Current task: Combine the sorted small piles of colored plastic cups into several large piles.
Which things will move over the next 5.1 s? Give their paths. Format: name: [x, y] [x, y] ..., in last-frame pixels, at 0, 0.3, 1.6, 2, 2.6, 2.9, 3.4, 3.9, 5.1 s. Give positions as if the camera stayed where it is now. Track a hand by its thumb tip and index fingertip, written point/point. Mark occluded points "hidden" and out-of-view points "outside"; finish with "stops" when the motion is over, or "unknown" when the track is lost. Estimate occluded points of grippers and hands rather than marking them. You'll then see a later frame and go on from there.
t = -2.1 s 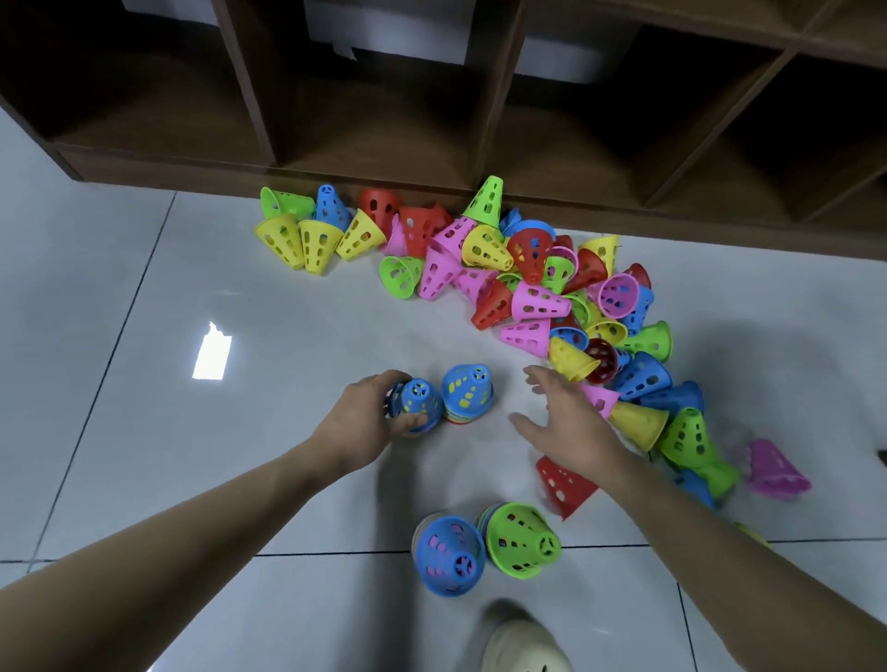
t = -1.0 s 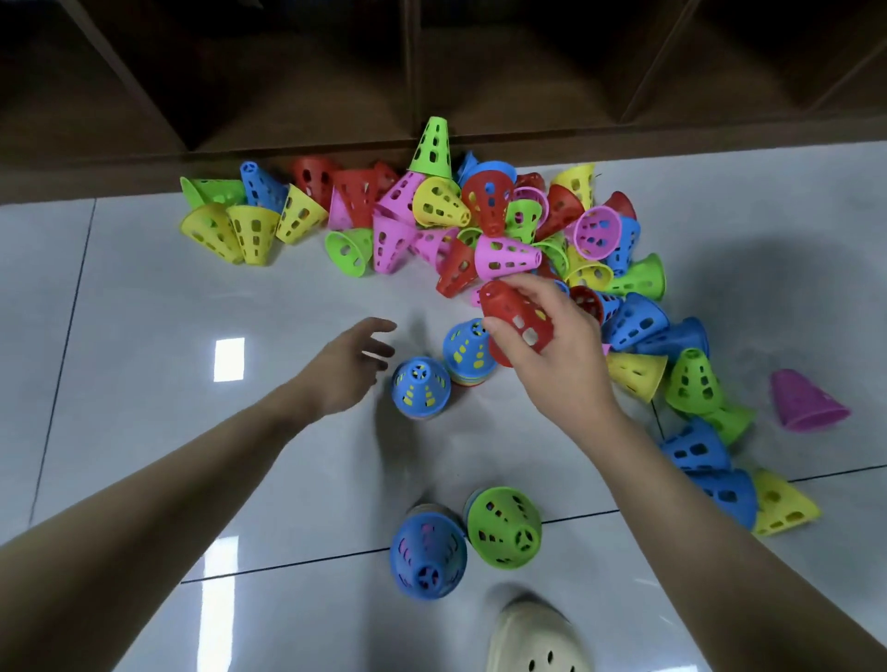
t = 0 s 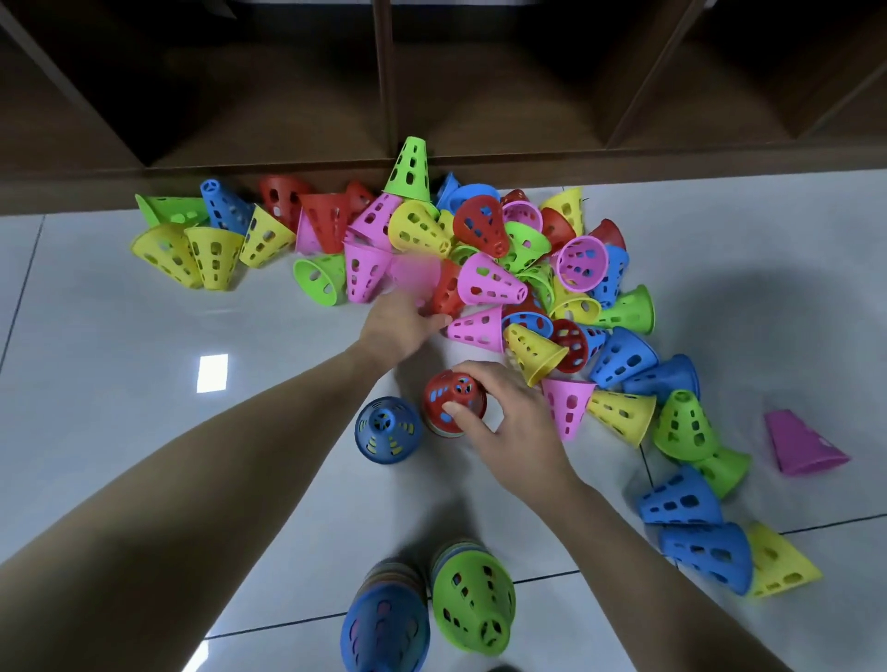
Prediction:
red plastic cup: [445, 288] [452, 289] [388, 435] [398, 431] [398, 431] [398, 431] [398, 431] [398, 431] hidden
pink plastic cup: [413, 273] [416, 271] [391, 366] [391, 366] [364, 326] [365, 332] [361, 336] [359, 372] [399, 431]
pink plastic cup: [478, 328] [478, 328] [478, 328] [458, 338] [496, 332] [486, 366] [462, 413] [480, 404] [480, 409]
yellow plastic cup: [534, 353] [534, 353] [534, 353] [534, 353] [534, 353] [534, 353] [534, 353] [534, 353] [513, 351]
left hand: [448, 317]/[429, 299] [464, 313]/[436, 297] [399, 440]/[384, 419] [362, 383]/[374, 414] [375, 337]/[329, 282] [364, 341]/[338, 318] [342, 351]/[335, 317] [393, 400]/[359, 353] [417, 459]/[405, 407]
right hand: [452, 406]/[457, 375] [462, 417]/[461, 382] [461, 413]/[464, 369] [466, 360]/[457, 325] [474, 344]/[487, 305] [478, 368]/[491, 332] [454, 431]/[466, 390] [473, 418]/[490, 385] [522, 362]/[535, 337]

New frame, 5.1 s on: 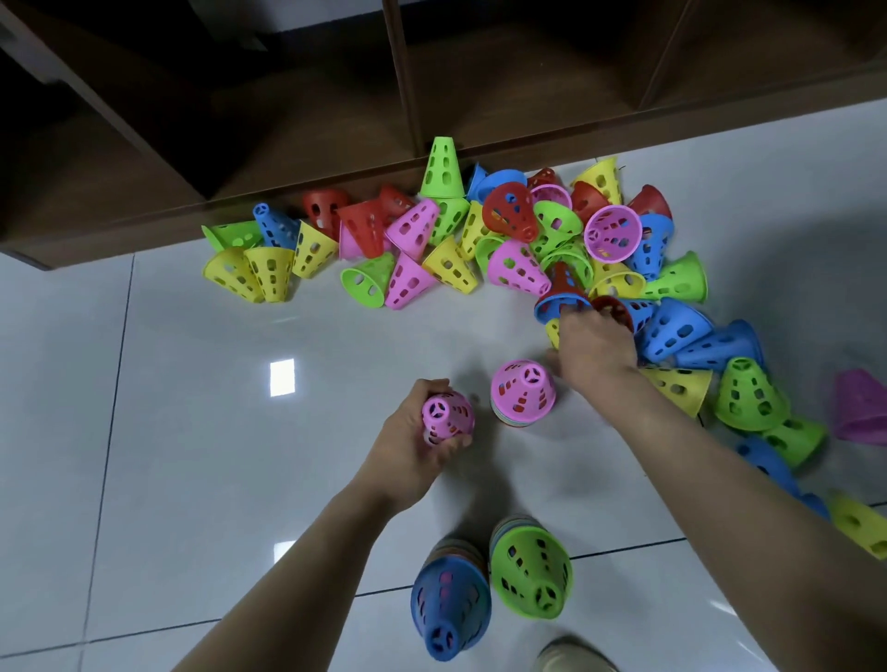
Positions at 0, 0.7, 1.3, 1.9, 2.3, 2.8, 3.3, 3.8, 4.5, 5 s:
yellow plastic cup: [554, 333] [524, 383] [524, 386] stops
pink plastic cup: [409, 283] [409, 283] [426, 278] [417, 340] [390, 369] [448, 407] [448, 411] [455, 398] [452, 391] [451, 390]
pink plastic cup: [621, 384] [621, 384] [621, 384] [621, 384] [621, 384] [621, 384] [611, 407] [623, 340] [700, 538] [700, 538]
left hand: [466, 443]/[450, 395] [426, 458]/[428, 390] [450, 299]/[411, 239] [451, 354]/[408, 336] [410, 360]/[397, 377] [466, 432]/[454, 387] [467, 436]/[452, 386] [477, 415]/[456, 373] stops
right hand: [565, 343]/[576, 316] [509, 386]/[521, 348] [510, 399]/[515, 363] [512, 399]/[517, 364] [511, 399]/[516, 364] [508, 404]/[517, 352] [590, 417]/[633, 377] [597, 349]/[652, 284] [575, 427]/[582, 401] [610, 413]/[616, 395]

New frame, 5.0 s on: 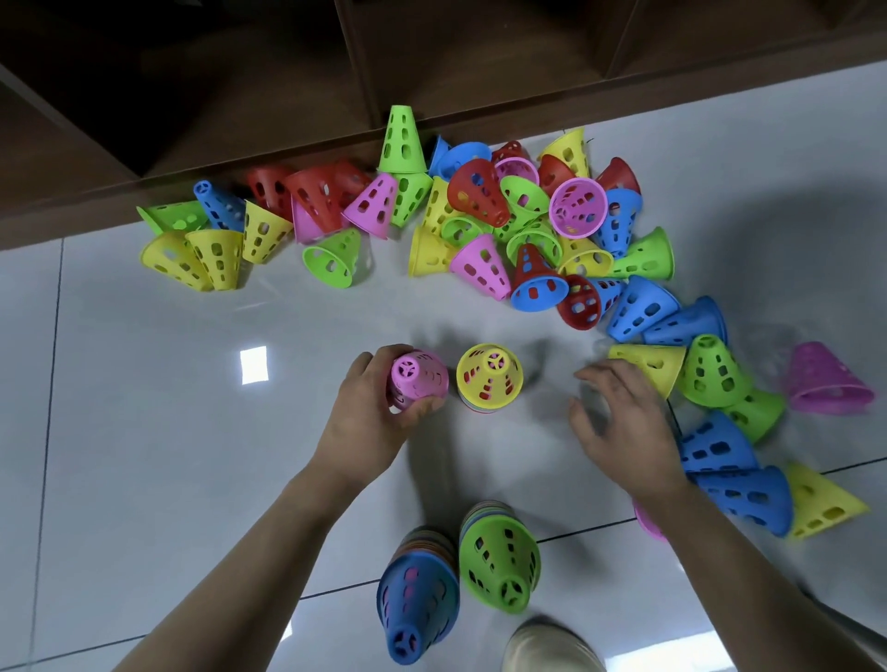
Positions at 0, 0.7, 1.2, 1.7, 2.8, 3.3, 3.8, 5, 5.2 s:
pink plastic cup: [647, 521] [647, 521] [647, 521] [647, 521] [647, 521] [687, 555] [695, 533] [542, 391] [541, 390]
yellow plastic cup: [649, 366] [627, 360] [592, 329] [486, 367] [491, 375] [491, 375] [491, 375] hidden hidden
pink plastic cup: [481, 266] [481, 266] [481, 266] [451, 288] [426, 379] [424, 392] [450, 446] [448, 439] [448, 439]
yellow plastic cup: [431, 252] [431, 252] [431, 252] [431, 252] [431, 252] [431, 252] [431, 252] [393, 310] [399, 313]
left hand: [438, 399]/[418, 354] [417, 301]/[424, 304] [441, 303]/[491, 255] [428, 293]/[444, 257] [440, 394]/[429, 357] [429, 411]/[414, 378] [454, 468]/[444, 422] [365, 311]/[379, 277] [405, 330]/[385, 296]
right hand: [579, 395]/[585, 376] [654, 386]/[636, 356] [592, 318]/[613, 283] [486, 371]/[494, 338] [609, 425]/[608, 404] [648, 544]/[680, 489] [641, 475]/[670, 447] [524, 396]/[547, 355] [524, 396]/[550, 357]

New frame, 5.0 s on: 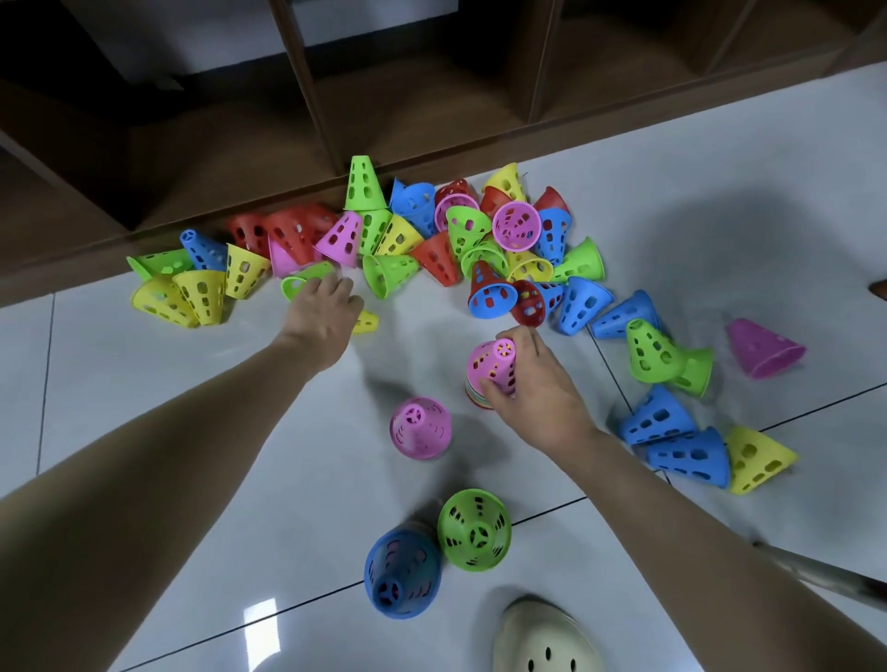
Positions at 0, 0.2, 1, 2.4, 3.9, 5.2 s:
yellow plastic cup: [363, 321] [367, 319] [420, 426] [416, 410] [416, 410] hidden
blue plastic cup: [581, 305] [581, 305] [581, 305] [566, 282] [494, 375] [493, 379]
green plastic cup: [389, 273] [389, 273] [389, 273] [389, 273] [393, 314] [413, 403]
blue plastic cup: [550, 296] [550, 296] [550, 296] [550, 296] hidden [535, 332]
red plastic cup: [527, 303] [527, 303] [527, 303] [527, 303] hidden [535, 375]
left hand: [340, 329]/[350, 299] [376, 339]/[356, 312] [428, 446]/[419, 401] [349, 393]/[380, 375] [389, 340]/[372, 300] [404, 427]/[394, 383]
right hand: [483, 383]/[499, 345] [483, 383]/[501, 346] [475, 387]/[497, 340] [553, 299]/[591, 280] [491, 381]/[497, 353] [520, 349]/[546, 351]

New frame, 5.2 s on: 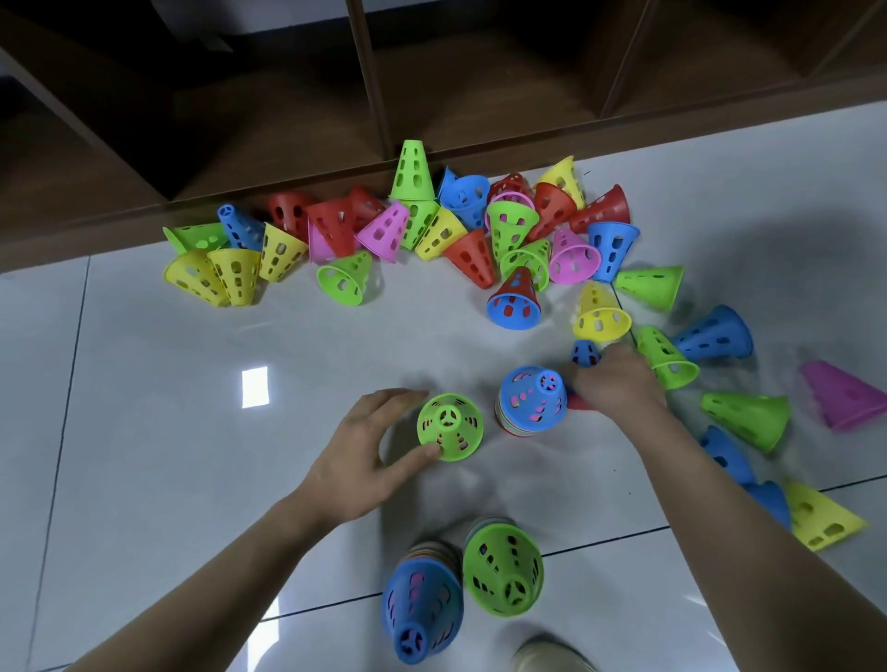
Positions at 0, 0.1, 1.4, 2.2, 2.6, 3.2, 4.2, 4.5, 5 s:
blue plastic cup: [585, 353] [585, 343] [529, 399] [527, 405] [527, 405] hidden hidden hidden hidden
red plastic cup: [578, 399] [577, 394] [576, 355] [572, 359] [565, 339] [549, 393] [539, 366] stops
green plastic cup: [345, 277] [345, 277] [395, 344] [455, 412] [464, 388] [476, 379] [476, 379] [476, 379] hidden
red plastic cup: [473, 258] [473, 258] [473, 258] [473, 258] [473, 258] [473, 258] [444, 291] [445, 286] [480, 377]
left hand: [438, 448]/[429, 396] [410, 416]/[405, 378] [404, 381]/[397, 321] [469, 439]/[457, 384] [482, 419]/[472, 367] [417, 377]/[454, 317] [427, 285]/[440, 265] [459, 284]/[433, 263] [494, 389]/[477, 353]
right hand: [566, 369]/[594, 375] [565, 357]/[590, 363] [523, 414]/[538, 377] [571, 343]/[576, 324] [550, 353]/[573, 349] [537, 405]/[557, 364] [528, 373]/[549, 338] stops

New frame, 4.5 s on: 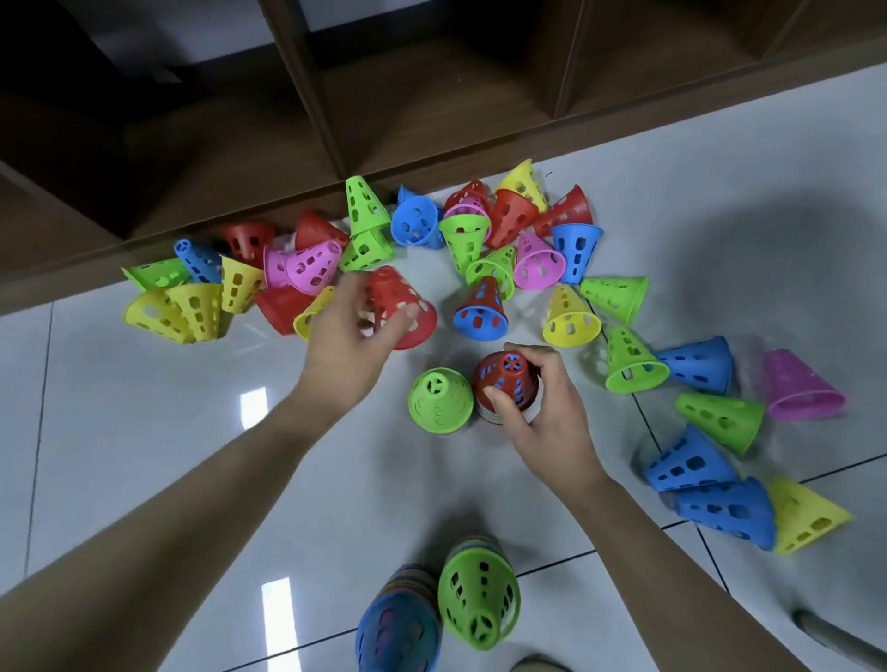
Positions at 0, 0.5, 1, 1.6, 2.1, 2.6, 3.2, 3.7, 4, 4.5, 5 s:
red plastic cup: [401, 308] [441, 399] [440, 400] [442, 399] [444, 398] [438, 402] [438, 402] [438, 402] [438, 402] hidden hidden
green plastic cup: [633, 362] [633, 362] [622, 343] [612, 350] [536, 360] [509, 392] stops
yellow plastic cup: [313, 314] [313, 314] [313, 314] [313, 314] [313, 314] [313, 314] [346, 322] [312, 341] [386, 391] [434, 402] [435, 403]
left hand: [412, 306]/[385, 286] [455, 411]/[435, 375] [455, 414]/[435, 387] [456, 413]/[431, 389] [456, 414]/[423, 393] [394, 400]/[407, 374] [360, 325]/[344, 306] [340, 357]/[304, 332] [412, 411]/[377, 371] [448, 418]/[429, 394] [465, 409]/[443, 353]
right hand: [490, 390]/[510, 353] [486, 394]/[507, 352] [601, 355]/[638, 335] [584, 357]/[608, 355] [510, 374]/[541, 319] [497, 410]/[514, 370] [484, 409]/[513, 383] [483, 408]/[514, 381] [487, 414]/[508, 360] [603, 491]/[596, 438] [705, 540]/[724, 489]

